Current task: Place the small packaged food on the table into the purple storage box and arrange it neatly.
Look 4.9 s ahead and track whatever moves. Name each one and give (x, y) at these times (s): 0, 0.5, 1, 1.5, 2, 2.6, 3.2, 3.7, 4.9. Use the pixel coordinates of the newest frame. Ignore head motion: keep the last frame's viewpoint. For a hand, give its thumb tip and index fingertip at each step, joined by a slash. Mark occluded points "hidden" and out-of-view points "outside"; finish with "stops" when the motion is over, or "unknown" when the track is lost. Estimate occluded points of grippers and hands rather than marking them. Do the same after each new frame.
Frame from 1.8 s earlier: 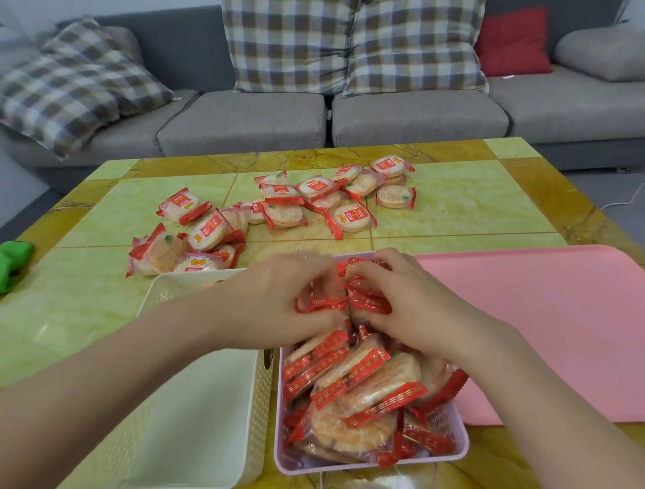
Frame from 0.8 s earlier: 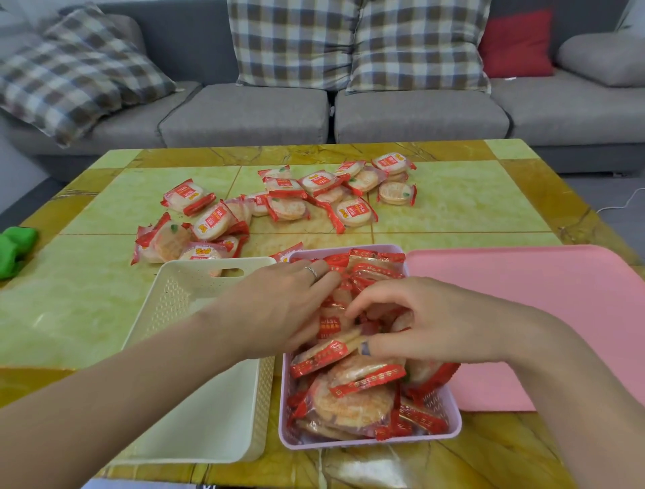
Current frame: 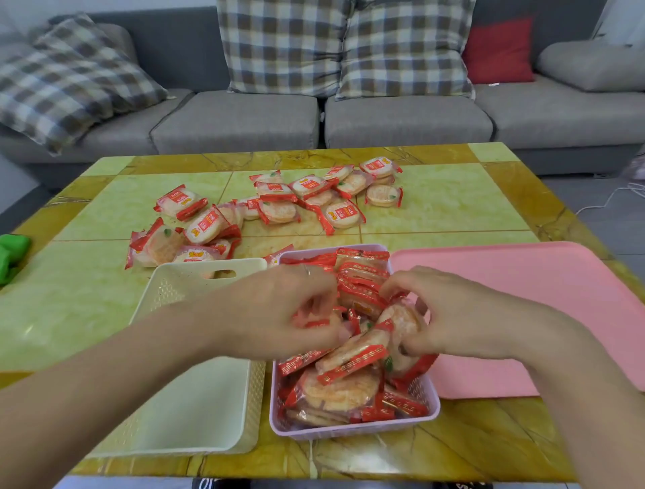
bunch of rice cracker packets: (405, 338) (394, 351) (394, 360) (387, 331) (388, 305) (364, 284) (347, 259) (346, 255) (315, 249)
clear and red rice cracker packet: (338, 388) (338, 388) (338, 388) (338, 388) (338, 388) (338, 388) (338, 388) (335, 395) (385, 320)
red-labelled rice cracker packet: (354, 354) (343, 334) (300, 326) (297, 331) (313, 341) (300, 364) stops
left hand: (350, 336)/(329, 310) (345, 329)/(344, 302) (301, 299)/(304, 261) (307, 305)/(313, 266) (327, 330)/(335, 289) (372, 310)/(361, 248) (357, 268)/(338, 241) (364, 265)/(329, 251) (338, 252)/(313, 223)
right hand: (398, 348)/(374, 291) (375, 328)/(369, 298) (360, 345)/(342, 338) (376, 324)/(367, 303) (399, 304)/(392, 279) (373, 293)/(376, 238) (351, 341)/(348, 351) (339, 358)/(344, 357) (396, 317)/(403, 292)

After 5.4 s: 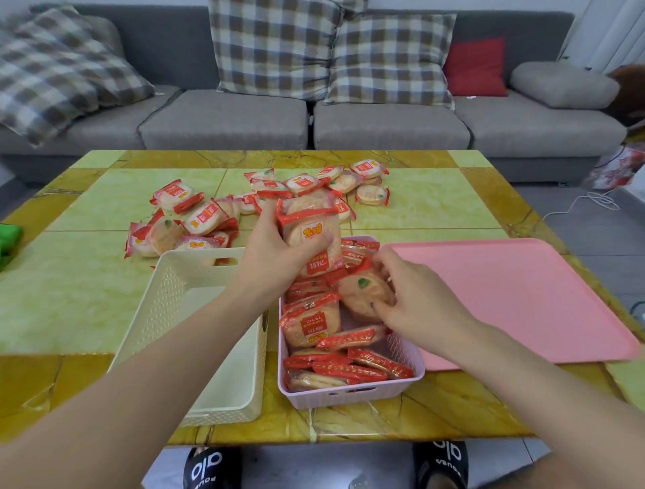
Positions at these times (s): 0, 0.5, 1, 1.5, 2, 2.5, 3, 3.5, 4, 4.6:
bunch of rice cracker packets: (310, 234) (308, 233) (314, 234) (312, 235) (321, 244) (326, 243) (335, 257) (373, 294) (377, 314) (372, 320)
red-labelled rice cracker packet: (311, 322) (311, 322) (311, 322) (311, 322) (311, 322) (311, 322) (311, 322) (311, 322) (331, 326) (326, 332)
left hand: (332, 234)/(305, 207) (332, 230)/(303, 204) (334, 235)/(308, 209) (333, 233)/(308, 206) (343, 245)/(318, 218) (346, 243)/(322, 211) (358, 262)/(329, 228) (384, 319)/(373, 267) (357, 336)/(343, 291) (340, 335)/(338, 287)
right hand: (373, 301)/(366, 270) (372, 307)/(365, 287) (379, 312)/(355, 296) (380, 310)/(380, 305) (371, 320)/(343, 293) (369, 304)/(372, 293) (386, 304)/(367, 275) (384, 304)/(382, 286) (391, 317)/(403, 304) (387, 310)/(375, 283)

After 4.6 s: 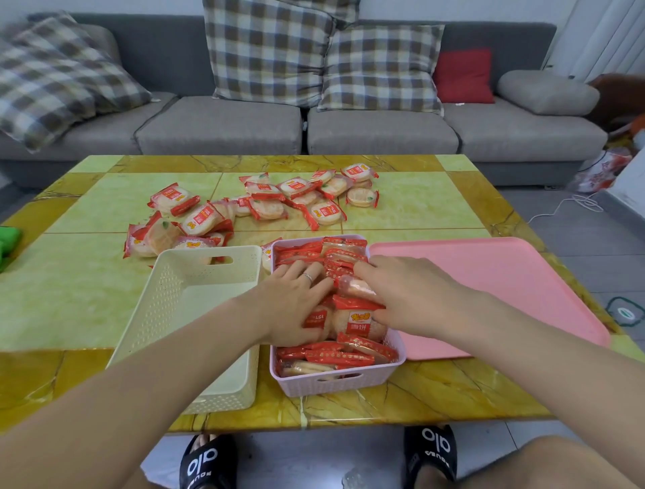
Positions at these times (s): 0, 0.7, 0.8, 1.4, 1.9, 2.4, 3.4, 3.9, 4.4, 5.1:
bunch of rice cracker packets: (359, 311) (370, 317) (369, 320) (355, 326) hidden hidden hidden hidden hidden hidden
left hand: (329, 327)/(328, 283) (326, 328)/(332, 281) (322, 326)/(329, 283) (328, 341)/(321, 334) (316, 342)/(320, 337) (310, 344)/(313, 333) (297, 332)/(317, 326) (321, 362)/(322, 359) (329, 366)/(330, 356) (300, 355)/(288, 349)
right hand: (372, 301)/(361, 277) (380, 310)/(369, 303) (372, 310)/(367, 308) (353, 320)/(342, 289) (343, 318)/(336, 281) (348, 341)/(343, 344) (384, 338)/(394, 340) (345, 347)/(334, 343) (360, 349)/(339, 352) (365, 344)/(338, 349)

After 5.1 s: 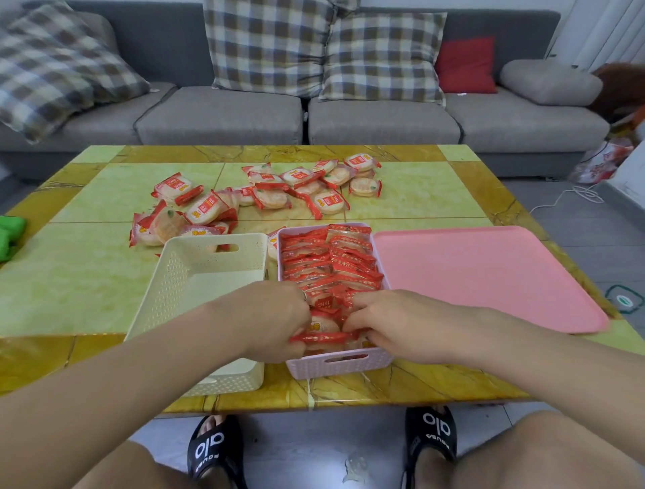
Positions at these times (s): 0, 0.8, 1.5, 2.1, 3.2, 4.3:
rice cracker packet with green dot: (365, 187) (365, 187) (365, 187) (365, 187) (365, 187) (357, 204)
left hand: (308, 338)/(295, 332) (326, 336)/(328, 302) (337, 338)/(332, 259) (344, 339)/(336, 250) (329, 231)/(312, 214) (332, 219)/(315, 192)
right hand: (371, 327)/(344, 332) (359, 378)/(342, 346) (322, 349)/(344, 283) (329, 247)/(339, 221) (346, 201)/(350, 196) (353, 203)/(365, 197)

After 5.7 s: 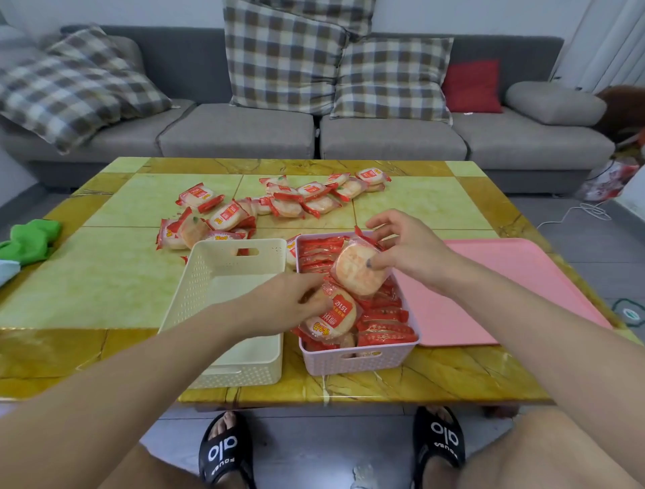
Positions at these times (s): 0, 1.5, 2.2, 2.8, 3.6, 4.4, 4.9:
rice cracker packet with green dot: (360, 268) (324, 336) (325, 337) (331, 332) (326, 340) (322, 342) (319, 343)
left hand: (335, 300)/(315, 303) (311, 318)/(338, 316) (321, 319)/(335, 310) (317, 316)/(324, 317) (318, 329)/(324, 313) (327, 329)/(325, 319) (321, 323)/(314, 322)
right hand: (369, 268)/(364, 229) (332, 334)/(326, 329) (338, 343)/(330, 311) (346, 336)/(336, 310) (342, 338)/(342, 336) (327, 358)/(332, 318) (318, 365)/(326, 310)

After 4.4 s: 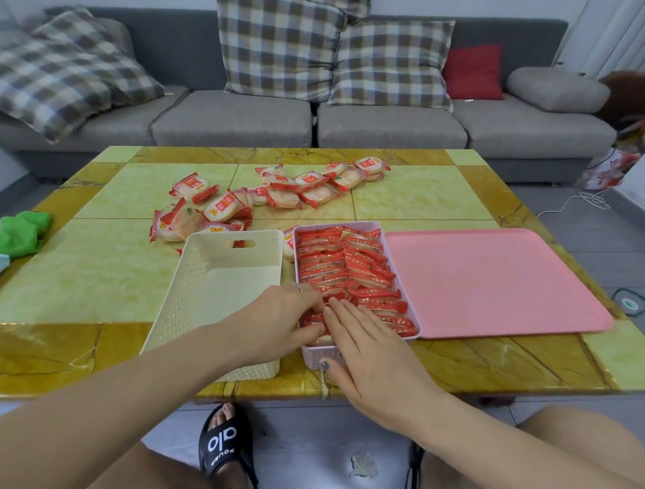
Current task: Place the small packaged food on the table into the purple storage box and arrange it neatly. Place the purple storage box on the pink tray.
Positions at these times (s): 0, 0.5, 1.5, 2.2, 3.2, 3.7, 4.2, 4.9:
purple storage box: (352, 293) (352, 293) (350, 296) (455, 240) (550, 260) (542, 263) (537, 264) (563, 264)
left hand: (326, 323)/(324, 313) (320, 317)/(312, 315) (330, 263)/(303, 252) (422, 206)/(417, 216) (525, 244)/(512, 229) (472, 270)/(452, 259) (438, 293)/(433, 265) (370, 233)/(365, 205)
right hand: (326, 353)/(331, 311) (317, 360)/(325, 303) (379, 262)/(377, 250) (484, 195)/(473, 208) (581, 228)/(573, 235) (574, 233)/(572, 234) (568, 237)/(568, 230) (468, 196)/(468, 185)

